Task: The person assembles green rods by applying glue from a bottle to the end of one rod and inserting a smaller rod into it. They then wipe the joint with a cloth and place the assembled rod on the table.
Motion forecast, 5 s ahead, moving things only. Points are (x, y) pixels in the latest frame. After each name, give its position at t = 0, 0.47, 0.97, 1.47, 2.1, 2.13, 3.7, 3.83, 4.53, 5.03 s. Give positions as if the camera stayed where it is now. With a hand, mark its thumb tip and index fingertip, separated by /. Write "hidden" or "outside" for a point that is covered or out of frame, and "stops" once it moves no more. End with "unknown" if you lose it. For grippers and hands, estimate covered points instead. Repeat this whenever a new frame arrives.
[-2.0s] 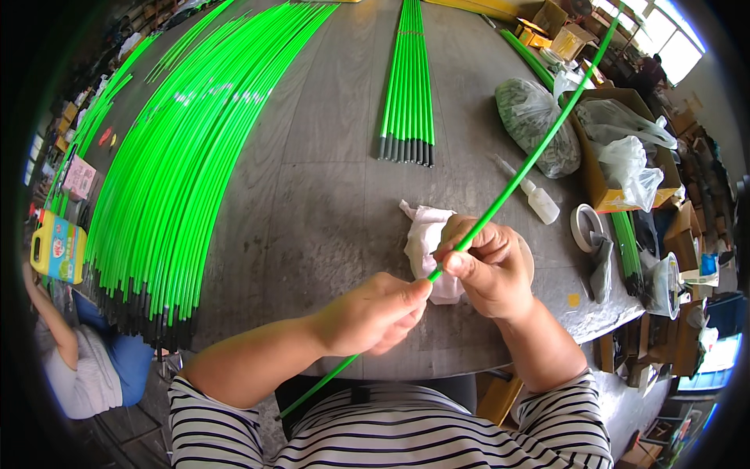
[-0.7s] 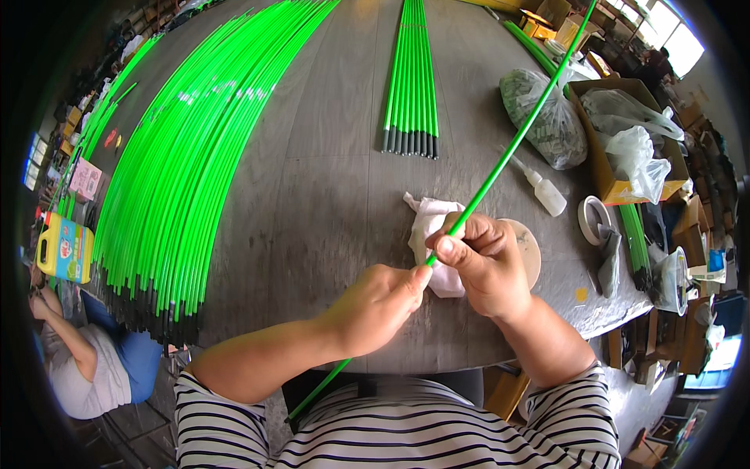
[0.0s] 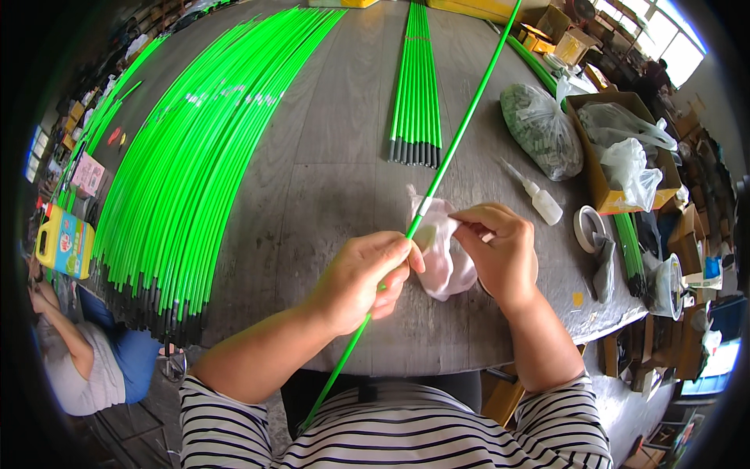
green rod with metal joint: (424, 206) (437, 224) (444, 227) (445, 222) (452, 218) (452, 218) (376, 97) (375, 70) (405, 56) (404, 58)
pale pink cloth: (442, 249) (433, 233) (438, 237) (442, 239) (449, 246) (450, 246) (445, 267) stops
left hand: (405, 240)/(415, 270) (426, 268)/(430, 277) (420, 271)/(420, 287) (418, 265)/(417, 282) (425, 276)/(418, 285) (425, 273)/(419, 285) (298, 282)/(310, 282) (295, 221)/(306, 220) (383, 138)/(380, 121) (381, 165)/(382, 140)
right hand: (464, 226)/(460, 216) (449, 244)/(442, 229) (452, 243)/(441, 235) (453, 237)/(445, 233) (457, 234)/(452, 233) (457, 235)/(452, 233) (485, 205)/(487, 193) (472, 207)/(474, 198) stops

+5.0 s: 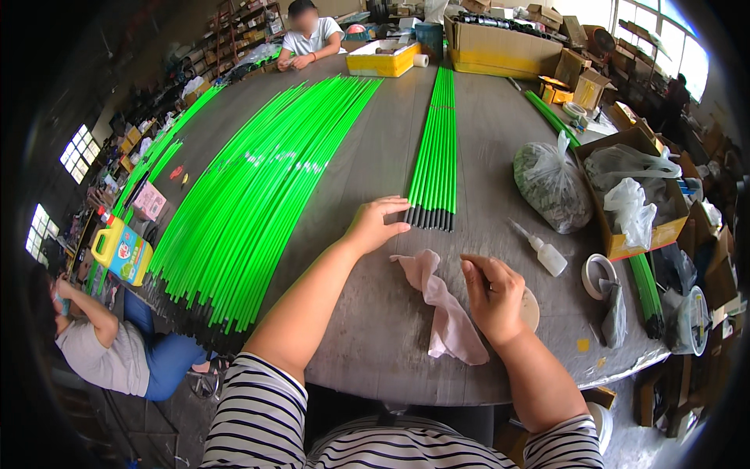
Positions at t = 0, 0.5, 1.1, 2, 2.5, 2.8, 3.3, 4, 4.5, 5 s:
green rod with metal joint: hidden hidden (316, 183) (430, 237) (447, 276) (444, 277) (441, 247) (431, 232) (435, 235) (436, 237)
small translucent glue bottle: (548, 256) (548, 256) (548, 256) (548, 256) (548, 256) (548, 256) (541, 249) (533, 247) (513, 268) (512, 269)
left hand: (407, 227)/(408, 206) (307, 243)/(298, 227) (290, 277)/(286, 289) (417, 269)/(424, 249) (428, 306)/(441, 279) (426, 306)/(439, 279) (418, 291)/(429, 270) (413, 280)/(421, 258) (419, 288)/(417, 282) (421, 291)/(407, 289)
right hand: (470, 262)/(469, 258) (477, 256)/(477, 253) (477, 251)/(480, 251) (460, 260)/(458, 269) (456, 269)/(449, 275) (451, 270)/(447, 281) (546, 240)/(553, 232) (522, 252)/(530, 237) (493, 280)/(509, 258) (491, 278)/(506, 258)

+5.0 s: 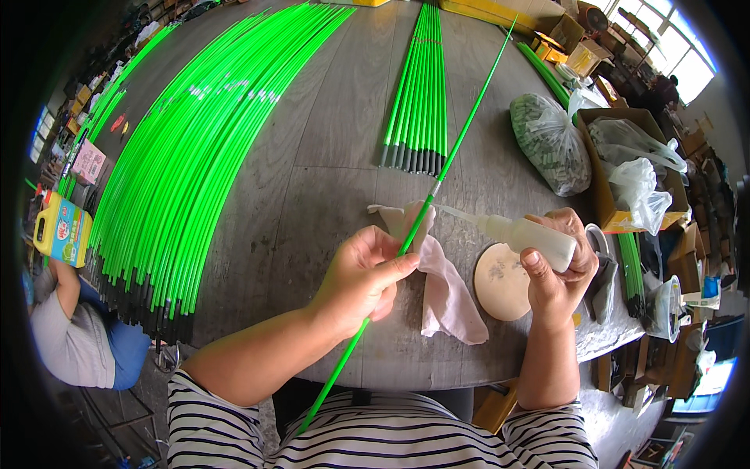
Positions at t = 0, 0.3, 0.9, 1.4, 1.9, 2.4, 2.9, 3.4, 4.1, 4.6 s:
green rod with metal joint: (436, 189) (435, 189) (436, 188) (437, 188) (437, 186) (437, 184) (422, 191) (472, 210) (488, 232) (476, 240)
small translucent glue bottle: (533, 240) (533, 241) (534, 241) (535, 240) (535, 240) (535, 240) (548, 202) (549, 212) (551, 228) (551, 228)
left hand: (414, 259)/(395, 256) (413, 257)/(412, 251) (417, 256)/(399, 257) (411, 252)/(402, 257) (399, 242)/(414, 255) (399, 241)/(408, 255) (391, 230)/(408, 245) (414, 263)/(436, 285) (426, 274)/(447, 302) (431, 281)/(440, 298)
right hand: (516, 253)/(529, 227) (514, 254)/(528, 230) (512, 256)/(527, 231) (513, 255)/(529, 228) (515, 255)/(529, 229) (514, 253)/(529, 227) (561, 192)/(553, 197) (513, 200)/(508, 203) (501, 240)/(486, 226) (485, 244)/(482, 236)

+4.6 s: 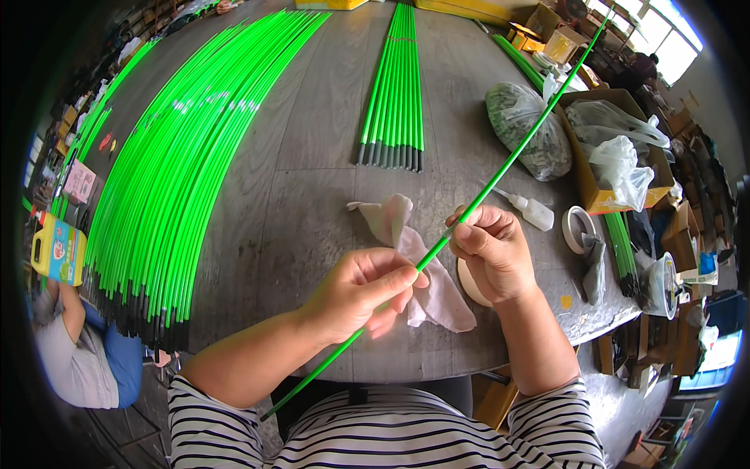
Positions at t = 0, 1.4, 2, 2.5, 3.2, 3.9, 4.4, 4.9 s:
green rod with metal joint: (452, 227) (433, 252) (436, 270) (437, 259) (408, 221) (432, 241) (433, 240) (435, 235)
left hand: (411, 270)/(421, 287) (409, 263)/(371, 303) (410, 277)/(366, 315) (418, 281)/(393, 322) (387, 250)/(384, 292) (409, 290)/(407, 293) (409, 279)/(408, 297) (405, 270)/(417, 286)
right hand: (462, 231)/(458, 223) (438, 247)/(429, 246) (440, 279)/(433, 265) (440, 267)/(432, 262) (437, 257)/(440, 252) (430, 261)/(444, 249) (433, 254)/(443, 244) (442, 251)/(447, 240)

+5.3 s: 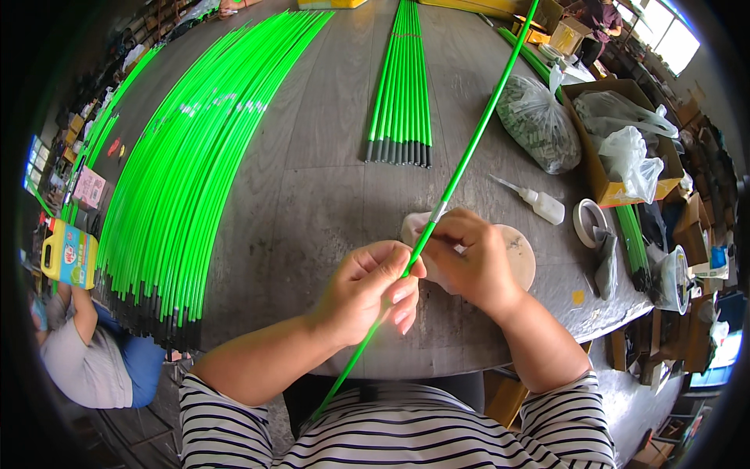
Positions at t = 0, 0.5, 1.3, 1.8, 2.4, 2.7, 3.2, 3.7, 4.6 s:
green rod with metal joint: (438, 212) (457, 218) (384, 50) (404, 44) (387, 45) (382, 46) (386, 45) (382, 53) (393, 46)
pale pink cloth: (429, 246) (436, 273) stops
left hand: (401, 248)/(420, 276) (398, 241)/(414, 265) (291, 216)/(300, 237) (371, 152)/(366, 121) (370, 177)/(373, 144) (366, 178)/(370, 143) (374, 149)/(362, 149) (368, 156)/(360, 153) (372, 170)/(370, 144)
right hand: (431, 242)/(428, 232) (427, 255)/(413, 250) (478, 188)/(470, 179) (476, 199)/(468, 193) (469, 202)/(463, 198) (468, 199)/(463, 198) (462, 204)/(457, 199) stops

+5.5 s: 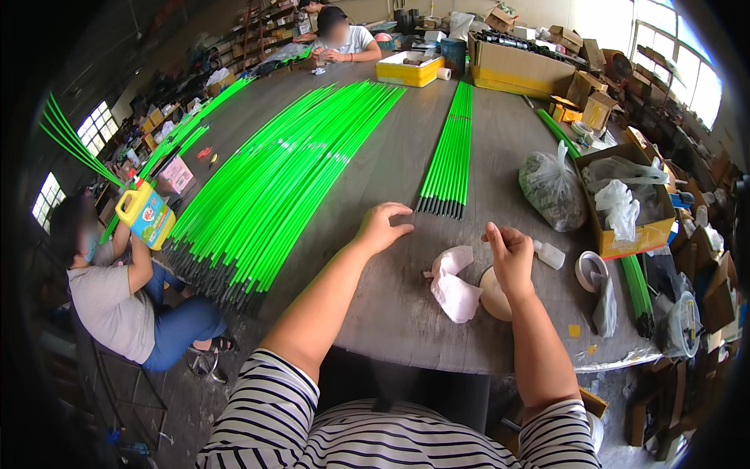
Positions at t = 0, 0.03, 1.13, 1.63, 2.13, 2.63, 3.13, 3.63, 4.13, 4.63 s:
green rod with metal joint: (441, 137) (441, 137) (440, 130) (383, 176) (333, 241) (365, 322) (394, 401) (423, 337) (431, 328) (424, 293)
round tan sanding disc: (497, 294) (497, 294) (497, 294) (497, 294) (507, 294) (420, 304) (428, 365) (415, 328) (424, 315) (500, 299)
left hand: (409, 227)/(408, 212) (408, 227)/(407, 213) (420, 204)/(413, 203) (340, 244)/(341, 263) (323, 296)/(322, 324) (373, 325)/(347, 365) (395, 369)/(360, 395) (415, 350)/(398, 376) (417, 348)/(403, 369) (397, 323)/(392, 354)
right hand: (487, 226)/(488, 239) (486, 227)/(487, 239) (471, 243)/(480, 256) (517, 228)/(526, 238) (523, 282)/(534, 279) (463, 283)/(450, 285) (470, 354)/(437, 318) (456, 314)/(434, 315) (464, 300)/(444, 298) (407, 315)/(406, 325)

